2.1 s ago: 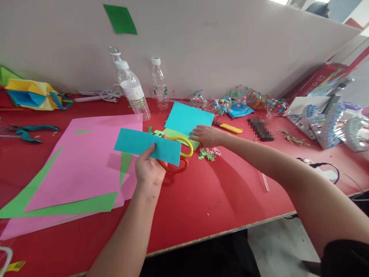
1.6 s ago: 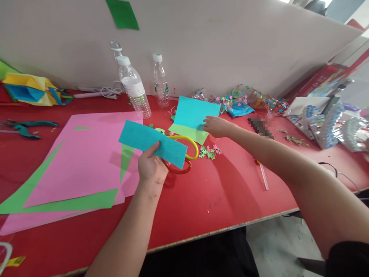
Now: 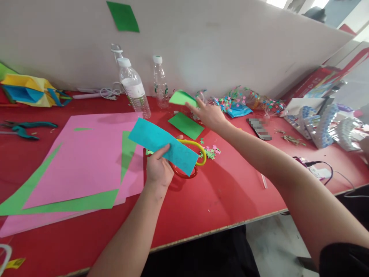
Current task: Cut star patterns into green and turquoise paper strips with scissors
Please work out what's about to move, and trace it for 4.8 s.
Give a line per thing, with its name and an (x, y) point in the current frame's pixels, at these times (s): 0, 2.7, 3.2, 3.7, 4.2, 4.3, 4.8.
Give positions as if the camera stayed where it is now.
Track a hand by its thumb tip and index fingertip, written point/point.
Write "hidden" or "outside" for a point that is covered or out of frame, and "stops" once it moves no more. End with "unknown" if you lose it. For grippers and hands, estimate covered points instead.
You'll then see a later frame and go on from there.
turquoise paper strip: hidden (172, 155) (160, 145) (166, 145) stops
scissors with red and yellow handles: hidden (190, 166) (180, 153) (184, 155) (181, 153) (180, 153) (184, 153)
light green paper sheet: (183, 99) (111, 157) stops
pile of green and pink paper stars: (210, 152) (210, 152) (208, 155) (211, 158) (205, 169) stops
right hand: (200, 113)/(186, 105) (178, 138)/(175, 138) (207, 144)/(199, 142) (213, 146)/(208, 142) (208, 145)/(203, 146) (211, 148)/(207, 149) (207, 165)/(206, 166)

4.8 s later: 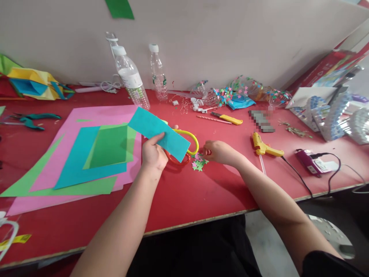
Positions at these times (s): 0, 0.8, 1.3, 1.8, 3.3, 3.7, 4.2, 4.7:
turquoise paper strip: (159, 133) (153, 133) (147, 131) (174, 135) (178, 157) (161, 149) (149, 151) (121, 151)
scissors with red and yellow handles: (180, 142) (176, 141) (172, 137) (195, 140) (222, 131) (216, 130) (207, 135) (204, 146)
left hand: (166, 131)/(167, 122) (158, 130)/(163, 122) (154, 128)/(159, 119) (185, 134)/(191, 126) (196, 147)/(198, 158) (195, 147)/(191, 161) (191, 142)/(188, 160) (163, 126)/(170, 138)
right hand: (205, 156)/(204, 157) (201, 153)/(202, 155) (197, 144)/(190, 141) unknown

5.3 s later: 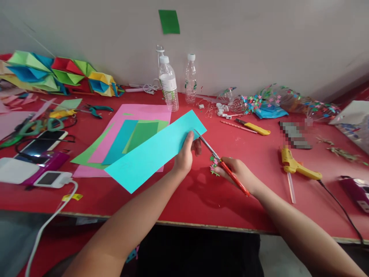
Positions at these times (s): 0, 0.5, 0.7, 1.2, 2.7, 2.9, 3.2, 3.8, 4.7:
turquoise paper strip: (157, 151) (163, 154) (162, 156) (163, 158) (179, 141) (182, 140) (201, 155) (201, 156) (199, 158)
scissors with red and yellow handles: (219, 160) (221, 160) (220, 160) (220, 161) (229, 150) (232, 150) (233, 151) (221, 156) (225, 156)
left hand: (192, 131)/(199, 146) (199, 135)/(204, 151) (197, 135)/(202, 154) (198, 136)/(203, 156) (203, 129)/(199, 137) (177, 113)/(188, 120) (199, 138)/(200, 136) (198, 133)/(196, 141) (198, 132)/(196, 137)
right hand: (210, 171)/(225, 174) (212, 168)/(226, 181) (211, 170)/(227, 179) (210, 166)/(221, 178) (220, 157)/(232, 167) (224, 158)/(237, 165) (228, 158)/(235, 166) (220, 161)/(219, 175) (218, 160)/(228, 176)

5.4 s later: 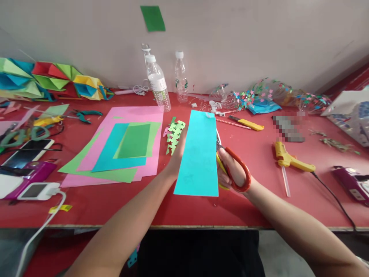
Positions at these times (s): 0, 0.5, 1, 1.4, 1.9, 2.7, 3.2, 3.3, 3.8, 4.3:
turquoise paper strip: (183, 152) (178, 148) (156, 152) (136, 156) (136, 153) (141, 122) (145, 116) (145, 116) (146, 116) (144, 123)
scissors with red and yellow handles: (222, 151) (219, 150) (215, 157) (210, 163) (211, 162) (214, 159) stops
right hand: (219, 148)/(217, 169) (210, 153)/(217, 169) (204, 163)/(216, 173) (200, 172)/(211, 180) (202, 170)/(213, 181) (206, 164)/(217, 176) stops

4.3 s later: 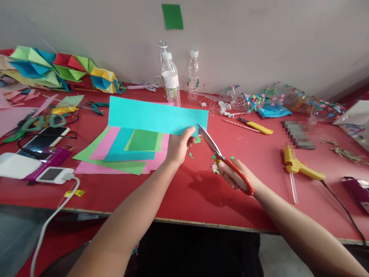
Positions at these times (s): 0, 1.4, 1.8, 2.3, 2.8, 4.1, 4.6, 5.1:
turquoise paper strip: (158, 118) (155, 129) (159, 140) (158, 140) (162, 121) (182, 86) (187, 90) (188, 91)
left hand: (193, 128)/(191, 137) (197, 130)/(191, 145) (200, 130)/(198, 149) (199, 130)/(198, 148) (196, 128)/(193, 142) (196, 126)/(193, 129) (198, 127)/(196, 130) (197, 128)/(196, 131)

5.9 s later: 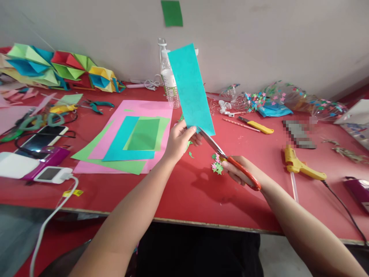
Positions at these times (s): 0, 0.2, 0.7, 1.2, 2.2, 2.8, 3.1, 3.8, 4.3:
turquoise paper strip: (191, 90) (191, 93) (192, 93) (193, 86) (190, 87) (179, 99) (177, 99) (184, 94) (214, 78)

